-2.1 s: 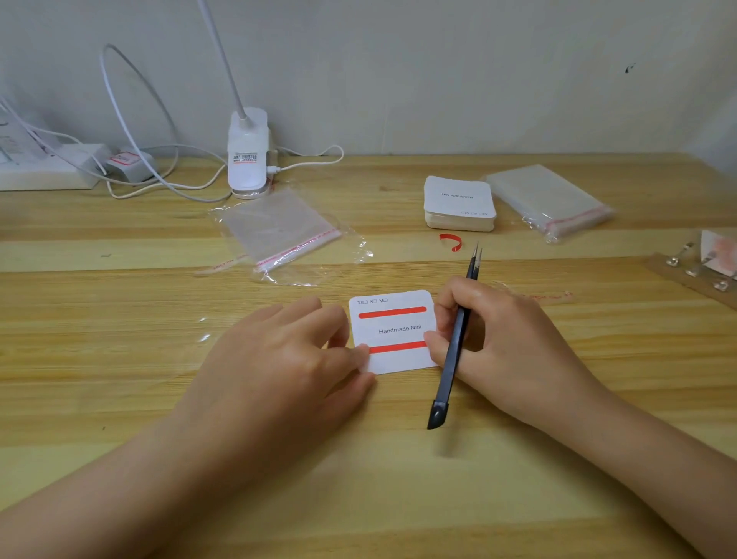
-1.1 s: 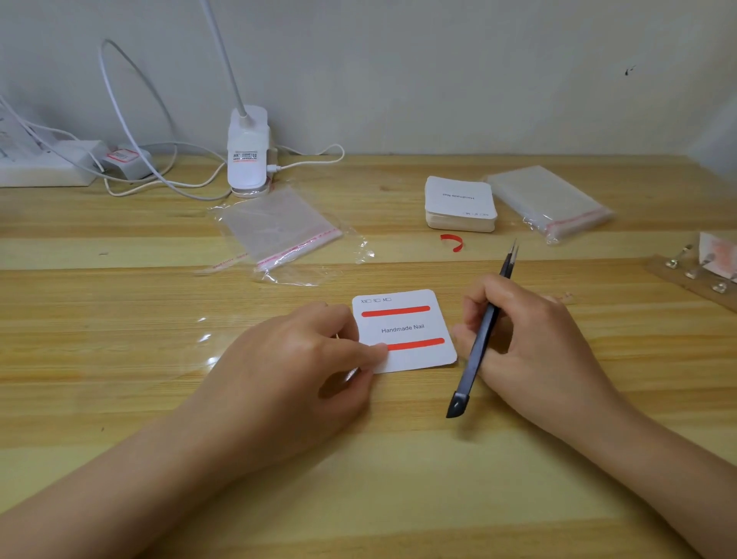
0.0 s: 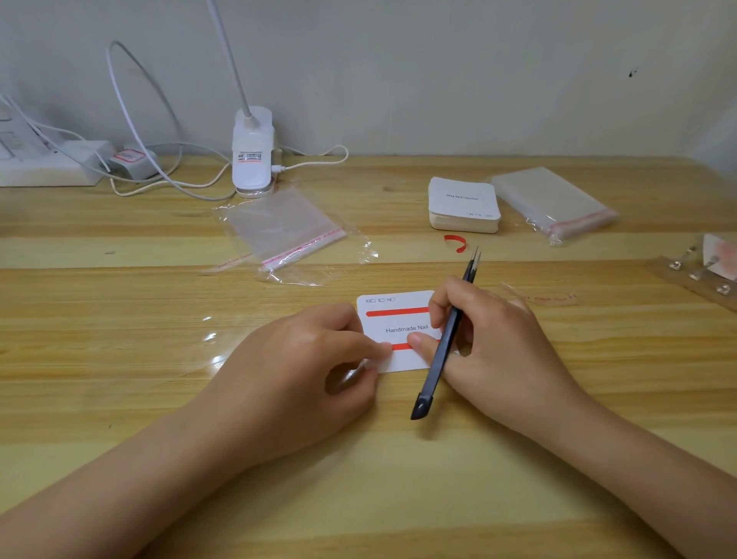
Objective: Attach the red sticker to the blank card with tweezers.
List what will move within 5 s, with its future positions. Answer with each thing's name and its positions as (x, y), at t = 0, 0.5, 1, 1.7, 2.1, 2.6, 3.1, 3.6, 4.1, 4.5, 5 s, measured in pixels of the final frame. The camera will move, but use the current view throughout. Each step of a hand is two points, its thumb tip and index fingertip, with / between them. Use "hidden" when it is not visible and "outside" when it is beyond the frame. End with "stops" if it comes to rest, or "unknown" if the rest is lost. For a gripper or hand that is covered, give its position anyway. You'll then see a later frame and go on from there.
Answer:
black tweezers: (447, 337) (473, 335) (500, 268) (475, 297) (468, 334) (464, 337) (461, 342) (459, 351) (466, 343) (462, 341) (468, 338)
left hand: (372, 375)/(388, 371) (375, 375)/(384, 371) (382, 368)/(390, 367) (367, 338)/(368, 318) (366, 331)/(362, 311) stops
right hand: (401, 339)/(440, 335) (441, 332)/(462, 334) (421, 232)/(400, 284) (398, 274)/(398, 276) (378, 318)/(397, 319) (381, 317)/(401, 324) (379, 319)/(399, 326) (381, 323)/(400, 330) (390, 317)/(407, 327) (380, 318)/(401, 327) (388, 316)/(408, 323)

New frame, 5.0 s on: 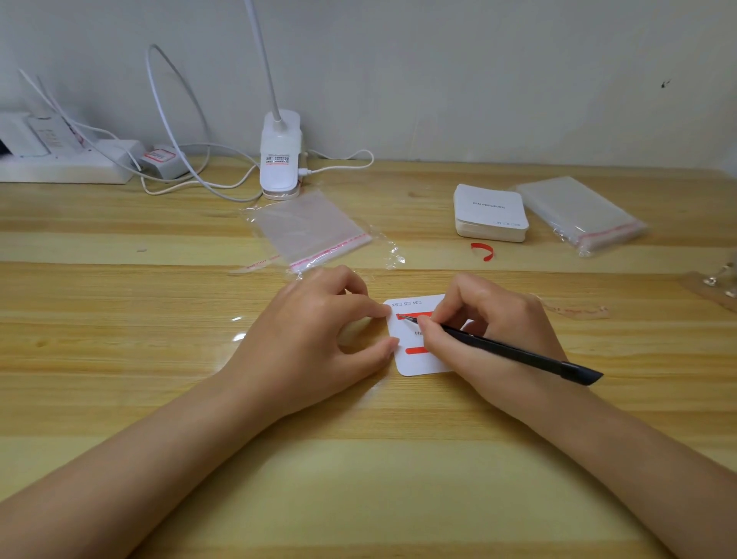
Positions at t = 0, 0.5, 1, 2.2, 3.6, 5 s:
black tweezers: (502, 349) (517, 333) (507, 335) (498, 349) (465, 329) (430, 329)
left hand: (401, 338)/(393, 315) (402, 340)/(395, 311) (397, 340)/(393, 331) (393, 343)/(386, 337) (402, 333)/(394, 309) (402, 327)/(404, 306)
right hand: (418, 324)/(440, 331) (429, 305)/(452, 316) (420, 311)/(445, 322) (410, 328)/(438, 337) (403, 303)/(398, 310) (382, 316)/(394, 321)

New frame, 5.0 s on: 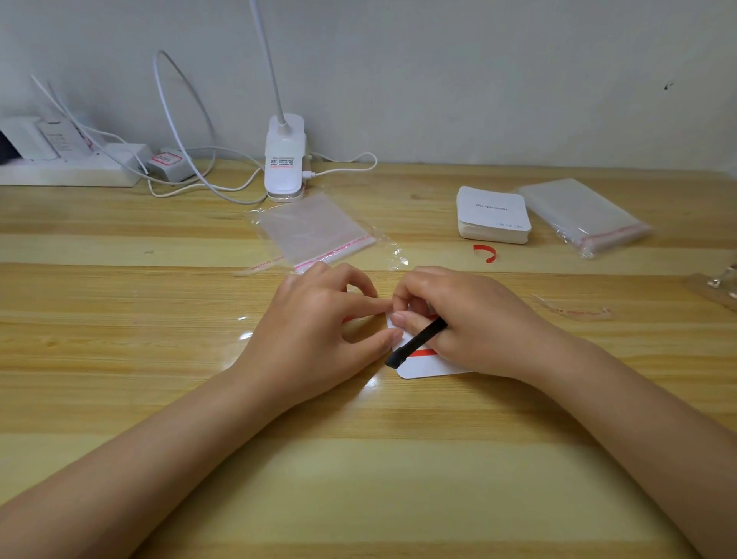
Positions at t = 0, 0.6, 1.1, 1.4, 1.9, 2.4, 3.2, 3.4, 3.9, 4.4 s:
white card with red strips: (435, 335) (438, 336) (437, 332) (428, 326) (427, 324) (442, 336) (432, 310) stops
black tweezers: (433, 330) (468, 305) (531, 278) (571, 295) (569, 315) (556, 309) (553, 329) stops
left hand: (405, 328)/(407, 307) (402, 331)/(400, 320) (399, 339)/(395, 338) (392, 309)/(381, 301) (455, 326)/(441, 259) (473, 322)/(477, 271) (459, 296)/(459, 292) (462, 298)/(464, 295) stops
right hand: (386, 317)/(397, 322) (417, 263)/(414, 286) (457, 238)/(450, 271) (478, 248)/(483, 261) (501, 253)/(478, 283) (469, 290)/(493, 277) (456, 297)/(498, 289) (466, 299)/(496, 290) stops

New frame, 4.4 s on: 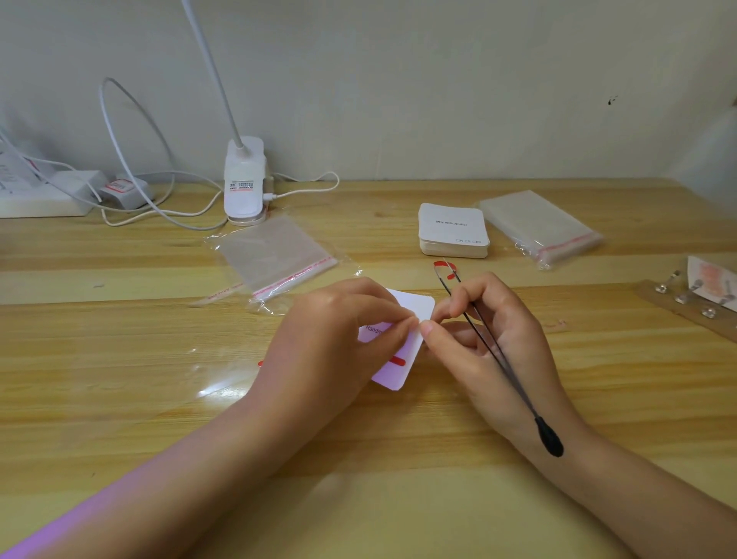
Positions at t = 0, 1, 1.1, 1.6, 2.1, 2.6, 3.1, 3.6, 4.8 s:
white card with red strips: (383, 337) (382, 353) (381, 354) (383, 356) (384, 355) (381, 354) (385, 351) (381, 352) (388, 347)
left hand: (413, 322)/(419, 323) (392, 322)/(391, 327) (395, 325)/(397, 330) (407, 326)/(396, 331) (405, 328)/(396, 336) (374, 340)/(376, 342) (403, 321)/(394, 328) (375, 343)/(381, 340) (389, 305)/(388, 279)

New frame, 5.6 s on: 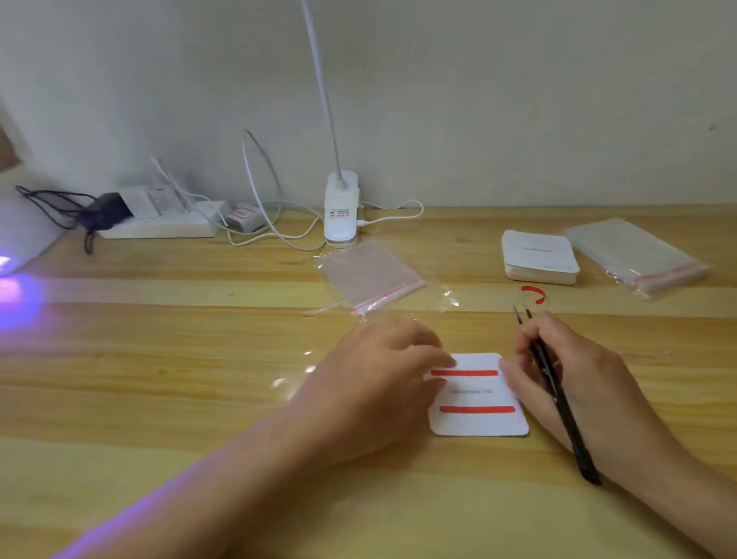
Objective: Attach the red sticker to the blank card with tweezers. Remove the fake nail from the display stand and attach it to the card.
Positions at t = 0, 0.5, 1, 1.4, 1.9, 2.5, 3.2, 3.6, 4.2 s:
white card with red strips: (474, 394) hidden hidden hidden hidden hidden (465, 365) stops
black tweezers: (556, 393) (415, 375) (296, 360) (214, 350) (137, 352) (241, 289) (616, 365) (615, 336) (546, 310)
wooden display stand with fake nails: hidden outside outside outside outside (155, 275) (487, 299) (516, 280) (461, 300)

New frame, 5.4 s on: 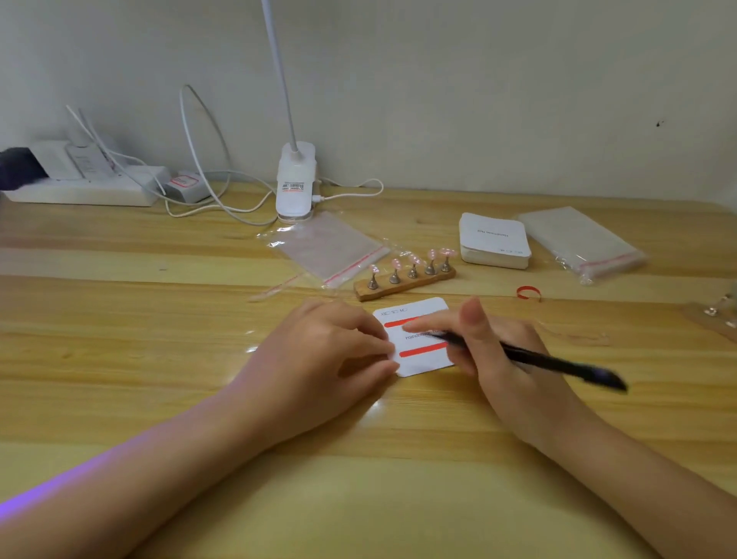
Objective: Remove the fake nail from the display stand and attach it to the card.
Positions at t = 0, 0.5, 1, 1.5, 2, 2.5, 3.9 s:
black tweezers: (515, 355) (504, 350) (500, 327) (507, 357) (500, 370) (506, 363) (507, 350)
left hand: (399, 367)/(394, 361) (388, 364)/(388, 357) (399, 372)/(411, 366) (393, 377)/(419, 361) stops
right hand: (467, 295)/(396, 331) (418, 341)/(417, 324) (433, 285)/(413, 309) (416, 344)/(426, 330) (405, 348)/(420, 356) (411, 337)/(427, 348) (414, 335)/(423, 330)

